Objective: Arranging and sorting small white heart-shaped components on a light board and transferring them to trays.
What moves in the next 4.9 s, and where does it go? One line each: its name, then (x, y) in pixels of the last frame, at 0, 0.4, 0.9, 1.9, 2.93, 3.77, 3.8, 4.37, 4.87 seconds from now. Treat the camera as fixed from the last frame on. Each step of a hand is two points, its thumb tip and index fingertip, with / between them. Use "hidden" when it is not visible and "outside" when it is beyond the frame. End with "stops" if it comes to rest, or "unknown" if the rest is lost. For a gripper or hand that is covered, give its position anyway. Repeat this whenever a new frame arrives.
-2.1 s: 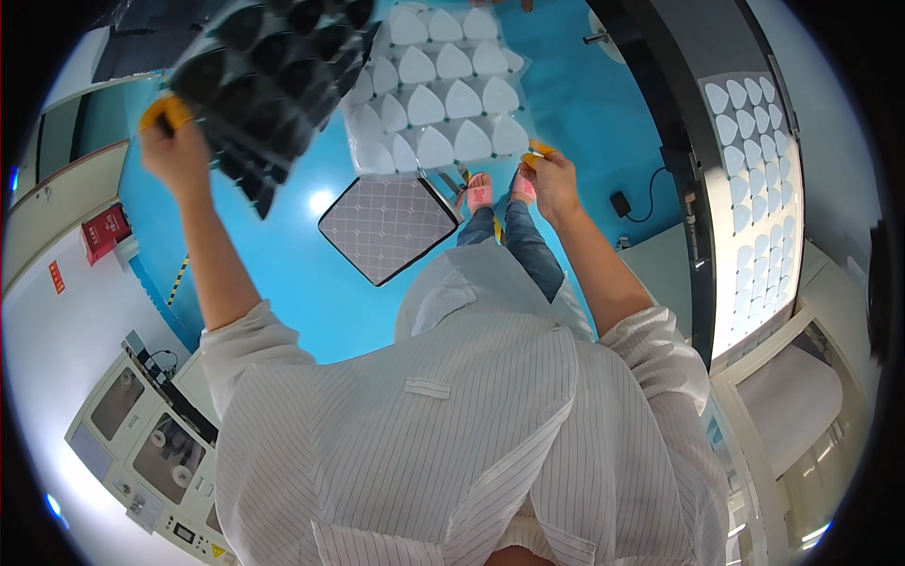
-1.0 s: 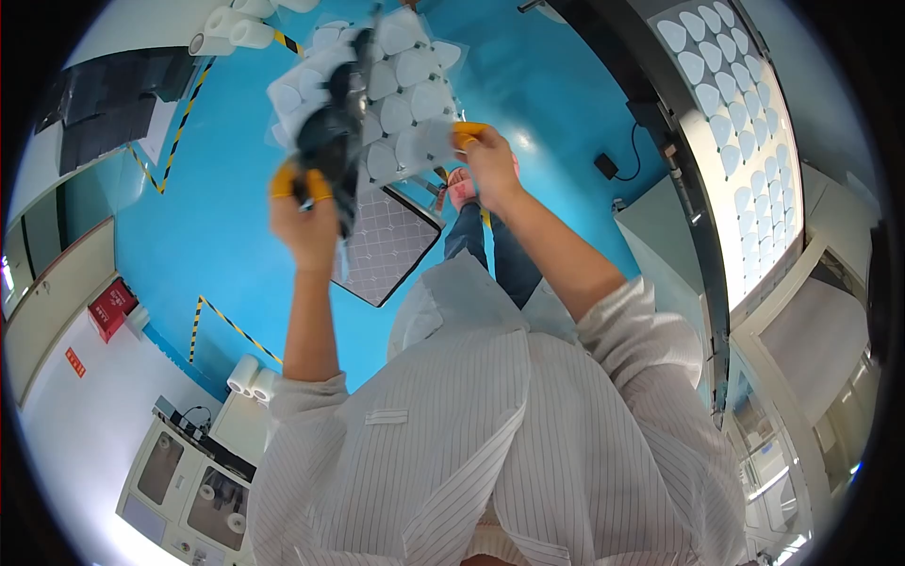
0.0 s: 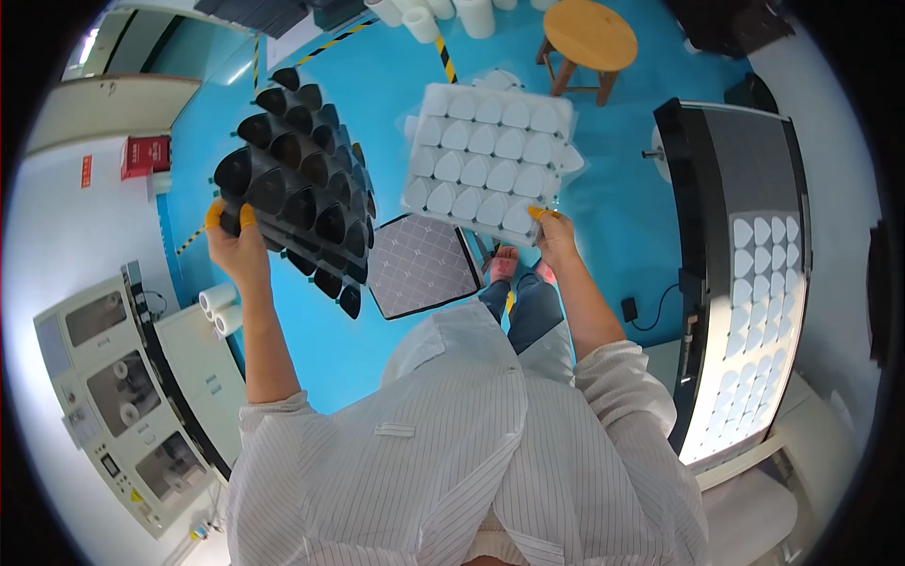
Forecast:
metal stool with grey cushion: (421, 265) (421, 265) (421, 265) (403, 258) (236, 339) (155, 265) (152, 264) (146, 243) (155, 274)
thin bunch of clear sheets with white hearts: (300, 184) (306, 179) (489, 170) stops
left hand: (248, 208)/(230, 198) (280, 187)/(260, 169) (549, 230)/(568, 200) (412, 284)/(421, 278) (252, 346)/(261, 349) (177, 275)/(182, 275) (174, 272)/(179, 272) (165, 255)/(168, 256) (175, 293)/(177, 300)
right hand: (531, 209)/(536, 211) (552, 182)/(554, 176) (567, 215)/(575, 205) (573, 378)/(577, 373) (290, 159)/(295, 162) (207, 149)/(212, 150) (204, 148)/(208, 149) (182, 175)/(186, 175) (188, 207)/(193, 206)

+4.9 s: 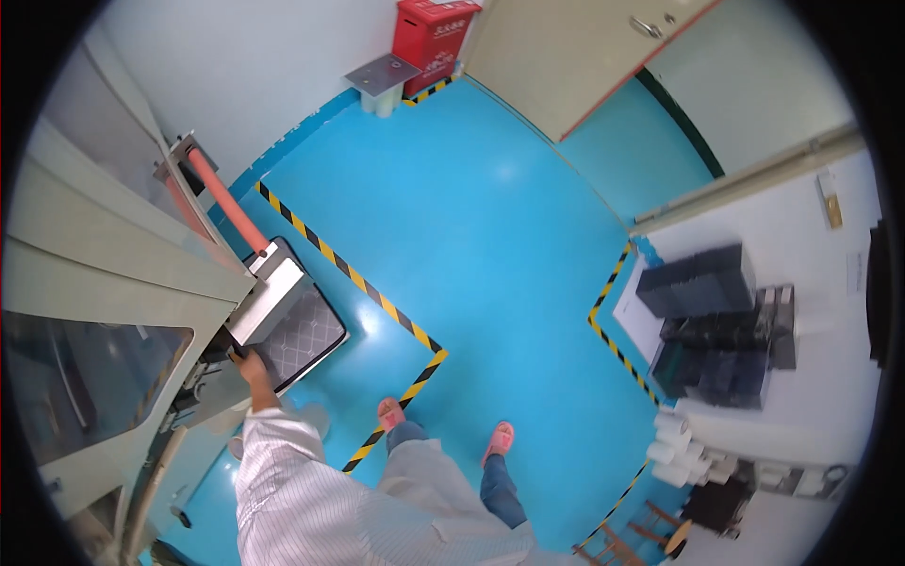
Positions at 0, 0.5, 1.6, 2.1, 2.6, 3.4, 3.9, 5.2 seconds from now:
metal stool with grey cushion: (294, 328) (297, 369) hidden hidden hidden hidden hidden hidden
left hand: (250, 344)/(233, 346) (450, 444)/(444, 433) (620, 508)/(619, 504) outside outside outside outside outside
right hand: (577, 480)/(575, 480) (515, 557)/(513, 559) outside outside outside outside outside outside

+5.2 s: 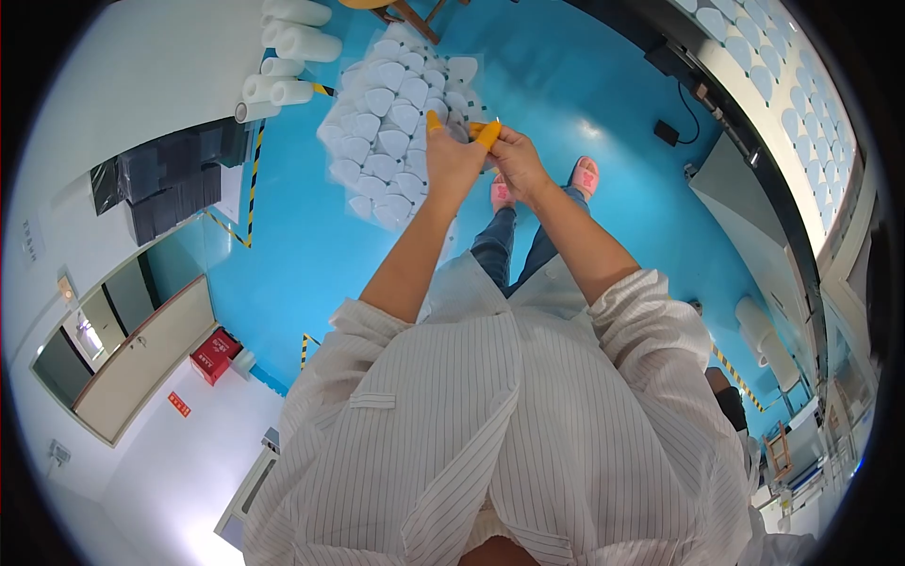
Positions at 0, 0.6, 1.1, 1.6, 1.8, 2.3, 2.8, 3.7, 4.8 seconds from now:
thin bunch of clear sheets with white hearts: (389, 127) (360, 149) (257, 220) (282, 170) (310, 163) (296, 176) stops
thick stack of clear sheets with white hearts: hidden (423, 121) (370, 133) (459, 159) (458, 185) (403, 156) (423, 144) (401, 144) (453, 161)
left hand: (492, 130)/(435, 116) (355, 156)/(355, 145) (199, 262)/(192, 239) (317, 157)/(310, 134) (387, 161)/(383, 143) (463, 317)/(452, 278) (492, 238)/(491, 212) (472, 232)/(469, 212) (143, 226)/(142, 211)
right hand: (481, 141)/(471, 129) (473, 141)/(479, 133) (425, 145)/(430, 124) (597, 319)/(644, 224) (549, 387)/(631, 312) (531, 256)/(546, 183) (533, 170)/(528, 150) (531, 179)/(496, 168) (578, 191)/(564, 160)

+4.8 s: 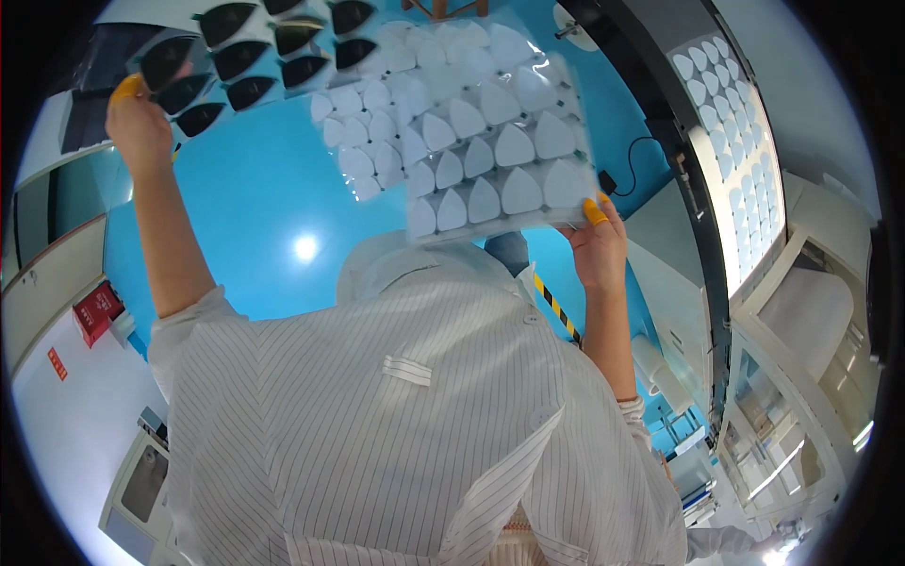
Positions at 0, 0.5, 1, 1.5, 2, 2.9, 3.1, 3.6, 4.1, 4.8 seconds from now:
thick stack of clear sheets with white hearts: (495, 153) (524, 147) (568, 126) (468, 110) (473, 127) (561, 152) (581, 165) (562, 142) (531, 136) (556, 41)
clear sheet with white hearts: (254, 57) (356, 95) (383, 113) (383, 113) (383, 113) (383, 113) (383, 113) hidden hidden hidden
clear sheet with white hearts: hidden hidden hidden hidden hidden (167, 118) (255, 90) (349, 93) stops
left hand: (129, 95)/(135, 77) (418, 94)/(404, 88) (465, 121)/(475, 129) (356, 120)/(357, 113) (418, 128)/(387, 93) (140, 129)/(132, 123) (321, 60)/(311, 50) (529, 215)/(536, 176) (513, 219)/(524, 188) (493, 126)/(505, 102)
right hand: (591, 210)/(583, 185) (664, 232)/(656, 203) (714, 244)/(716, 202) (586, 164)/(585, 133) (555, 182)/(554, 140) (674, 240)/(679, 218) (691, 265)/(699, 256) (653, 227)/(657, 202) (616, 199)/(619, 181) (687, 140)/(696, 119)

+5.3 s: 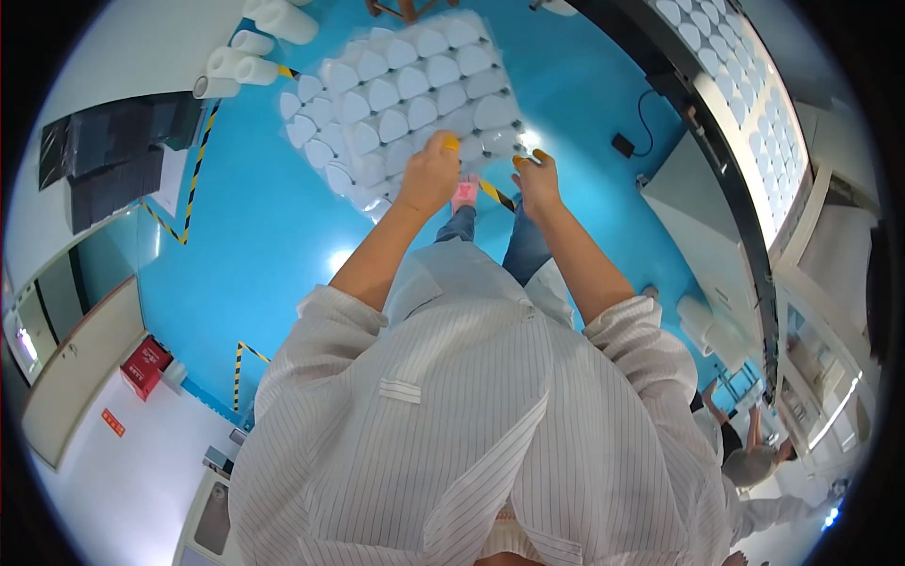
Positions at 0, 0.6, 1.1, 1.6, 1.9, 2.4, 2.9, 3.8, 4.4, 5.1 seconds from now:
thick stack of clear sheets with white hearts: (421, 99) (430, 87) (433, 87) (428, 108) (438, 105) (455, 102) (473, 100) stops
clear sheet with white hearts: hidden hidden (408, 82) (263, 77) (240, 56) (411, 128) (405, 123) (225, 119) (411, 100) (354, 123)
clear sheet with white hearts: hidden hidden hidden hidden hidden hidden hidden (414, 133) (437, 154) (437, 140)
left hand: (453, 158)/(455, 149) (461, 150)/(456, 126) (453, 134)/(448, 117) (159, 108)/(157, 92) (211, 90)/(205, 81) (464, 221)/(462, 200) (457, 172)/(437, 163) (284, 141)/(284, 124) (415, 113)/(419, 103) (324, 119)/(331, 112)
right hand: (522, 161)/(530, 152) (508, 123)/(495, 117) (489, 127)/(476, 121) (521, 151)/(516, 147) (514, 147)/(527, 147) (495, 167)/(482, 152) (475, 189)/(466, 176) (476, 189)/(480, 169) (440, 198)/(446, 189) (478, 138)/(472, 130)

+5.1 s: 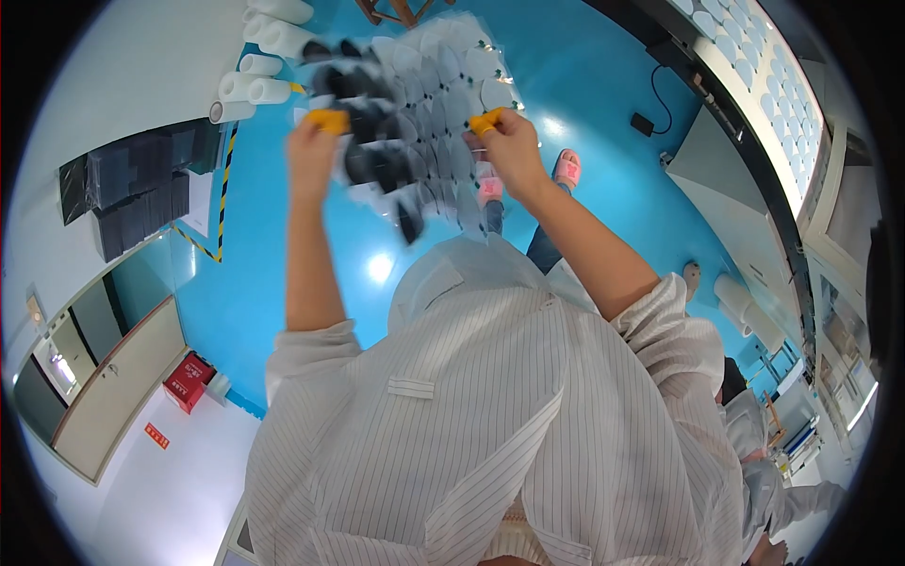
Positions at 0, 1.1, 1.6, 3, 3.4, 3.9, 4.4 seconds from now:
clear sheet with white hearts: (361, 127) (398, 124) (399, 133) (383, 113) (439, 103) stops
clear sheet with white hearts: (445, 134) (423, 133) (422, 141) (723, 165) (778, 250) (784, 123) (718, 18)
left hand: (332, 127)/(338, 120) (419, 147)/(409, 141) (418, 149)/(408, 145) (450, 103)/(438, 98) (504, 113)/(491, 97) (657, 34)/(664, 46) outside
right hand: (486, 127)/(479, 120) (443, 161)/(439, 151) (442, 162)/(437, 150) (777, 226)/(795, 194) (786, 280)/(804, 253) (841, 217)/(847, 189) (740, 108)/(736, 104)

